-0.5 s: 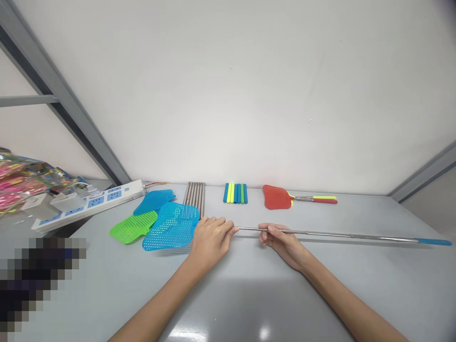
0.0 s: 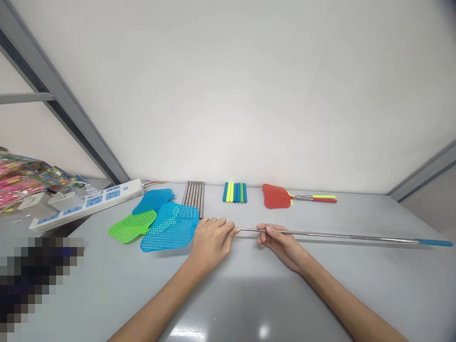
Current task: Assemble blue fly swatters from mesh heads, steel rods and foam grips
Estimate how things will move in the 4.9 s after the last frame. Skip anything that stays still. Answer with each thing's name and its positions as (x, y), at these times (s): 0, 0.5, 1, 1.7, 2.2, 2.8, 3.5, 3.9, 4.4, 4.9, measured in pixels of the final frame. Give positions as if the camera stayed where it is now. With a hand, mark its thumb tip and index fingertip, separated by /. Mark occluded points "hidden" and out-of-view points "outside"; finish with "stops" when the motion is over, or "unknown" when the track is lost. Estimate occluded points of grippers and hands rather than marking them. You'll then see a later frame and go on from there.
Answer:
blue telescopic fly swatter: (299, 233) (300, 235) (301, 237) (300, 238) (295, 240) (300, 250) (287, 238) (288, 242) (290, 244) (293, 245)
left hand: (237, 229)/(231, 236) (239, 231)/(233, 237) (242, 234)/(235, 240) (243, 238)/(240, 243) (245, 235)/(238, 237) (258, 248)/(241, 246) (248, 236)/(232, 247) (246, 237)/(231, 250) (248, 241)/(241, 250) (246, 243)/(247, 247)
right hand: (269, 228)/(258, 228) (268, 230)/(258, 230) (267, 232)/(256, 232) (265, 234)/(253, 235) (267, 227)/(256, 241) (262, 235)/(256, 271) (268, 225)/(266, 256) (265, 231)/(262, 262) (264, 232)/(258, 263) (264, 233)/(256, 263)

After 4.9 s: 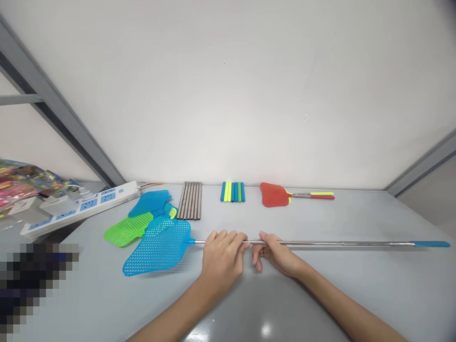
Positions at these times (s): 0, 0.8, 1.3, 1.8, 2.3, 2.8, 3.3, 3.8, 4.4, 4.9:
blue telescopic fly swatter: (291, 243) (316, 231) (322, 229) (320, 230) (320, 228) (322, 229) (323, 228) (322, 230) stops
left hand: (244, 243)/(245, 247) (237, 230)/(239, 222) (208, 208)/(197, 197) (209, 209)/(190, 196) (212, 213)/(191, 201) (215, 215)/(195, 204) (217, 216)/(200, 205) (202, 207)/(194, 201) (200, 209)/(195, 217) (204, 212)/(198, 221)
right hand: (261, 232)/(254, 263) (270, 220)/(264, 240) (277, 216)/(273, 230) (276, 217)/(272, 235) (276, 218)/(271, 237) (276, 218)/(271, 239) (276, 219)/(271, 239) (274, 222)/(271, 239) (271, 223)/(265, 249) (270, 223)/(262, 251)

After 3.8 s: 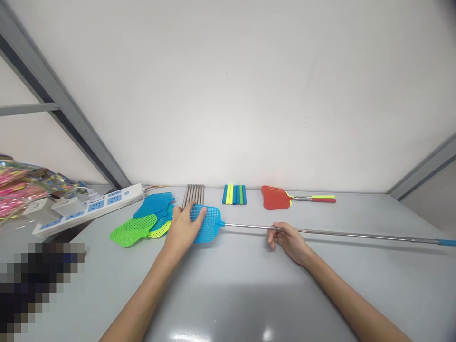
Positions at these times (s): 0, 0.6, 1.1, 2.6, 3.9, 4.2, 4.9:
left hand: (205, 209)/(196, 202) (202, 210)/(198, 219) (207, 214)/(200, 222) (217, 218)/(210, 225) (216, 218)/(213, 223) stops
right hand: (275, 224)/(272, 241) (272, 225)/(266, 250) (271, 225)/(263, 253) (267, 229)/(260, 255) stops

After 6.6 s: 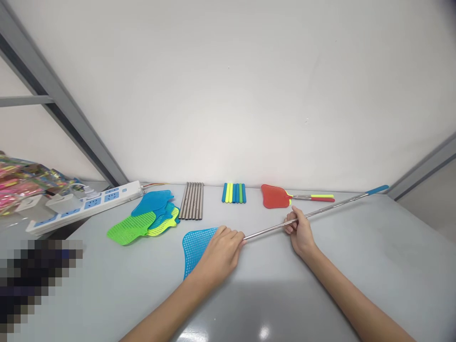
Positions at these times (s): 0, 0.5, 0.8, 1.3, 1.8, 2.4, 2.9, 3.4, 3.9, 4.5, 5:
blue telescopic fly swatter: (299, 219) (298, 226) (299, 228) (290, 233) (286, 240) (299, 224) (297, 233) (294, 238) (299, 242) (306, 242) (304, 245)
left hand: (244, 242)/(242, 251) (252, 252)/(248, 264) (256, 261)/(254, 273) (252, 264)/(253, 274) (253, 265)/(253, 275) (236, 236)/(238, 243) (238, 243)/(237, 251) (242, 250)/(242, 257) (243, 249)/(241, 257) (248, 244)/(241, 251) (245, 239)/(239, 243)
right hand: (294, 208)/(299, 225) (305, 204)/(313, 215) (310, 202)/(316, 217) (304, 205)/(309, 221) (293, 214)/(297, 232) (282, 214)/(275, 228) (272, 225)/(278, 252) (268, 230)/(269, 259) (269, 231)/(264, 264) (264, 230)/(254, 257) (265, 230)/(260, 250)

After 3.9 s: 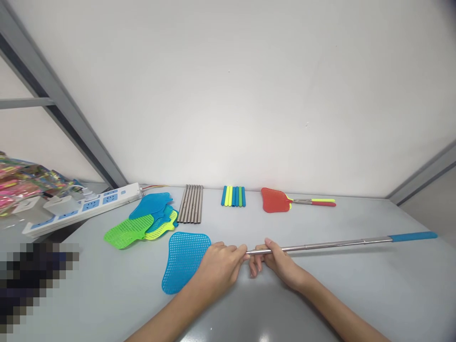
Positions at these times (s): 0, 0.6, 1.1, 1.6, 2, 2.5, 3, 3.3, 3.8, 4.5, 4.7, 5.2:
blue telescopic fly swatter: (299, 248) (307, 248) (305, 251) (298, 240) (300, 238) (302, 243) (302, 248) (303, 248) (304, 250) (302, 247) (305, 247) (306, 246)
left hand: (241, 254)/(240, 262) (247, 249)/(240, 256) (244, 244)/(238, 247) (244, 249)/(245, 244) (239, 243)/(241, 243) (219, 241)/(242, 232) (224, 232)/(240, 219) (230, 232)/(242, 219) (228, 231)/(240, 221) (227, 232)/(240, 223) (229, 236)/(240, 231) (227, 249)/(245, 244)
right hand: (268, 236)/(263, 270) (264, 235)/(253, 262) (264, 235)/(259, 255) (270, 229)/(265, 245) (269, 228)/(267, 244) (269, 228)/(264, 244) (272, 228)/(261, 246) (271, 228)/(259, 245) (269, 229)/(257, 245) (270, 230)/(256, 245) (271, 229)/(257, 249) (269, 235)/(255, 258)

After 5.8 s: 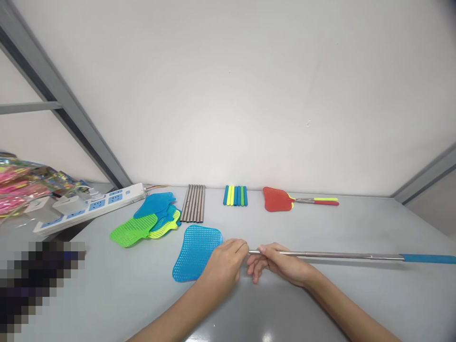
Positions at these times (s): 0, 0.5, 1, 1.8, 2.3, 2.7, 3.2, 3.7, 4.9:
blue telescopic fly swatter: (313, 254) (309, 251) (296, 246) (289, 247) (307, 250) (302, 252) (302, 255) (306, 261) (289, 240)
left hand: (235, 256)/(247, 260) (240, 257)/(257, 243) (266, 281)/(283, 273) (216, 234)/(234, 250) (229, 232)/(232, 254) (232, 239)/(237, 258) (238, 242)/(244, 260) (244, 245)/(246, 264) (228, 237)/(241, 252)
right hand: (262, 245)/(249, 265) (262, 240)/(251, 262) (265, 235)/(256, 255) (266, 234)/(264, 257) (273, 231)/(273, 264) (268, 235)/(271, 269) (267, 238)/(268, 274) (266, 241)/(264, 280) (274, 227)/(284, 245)

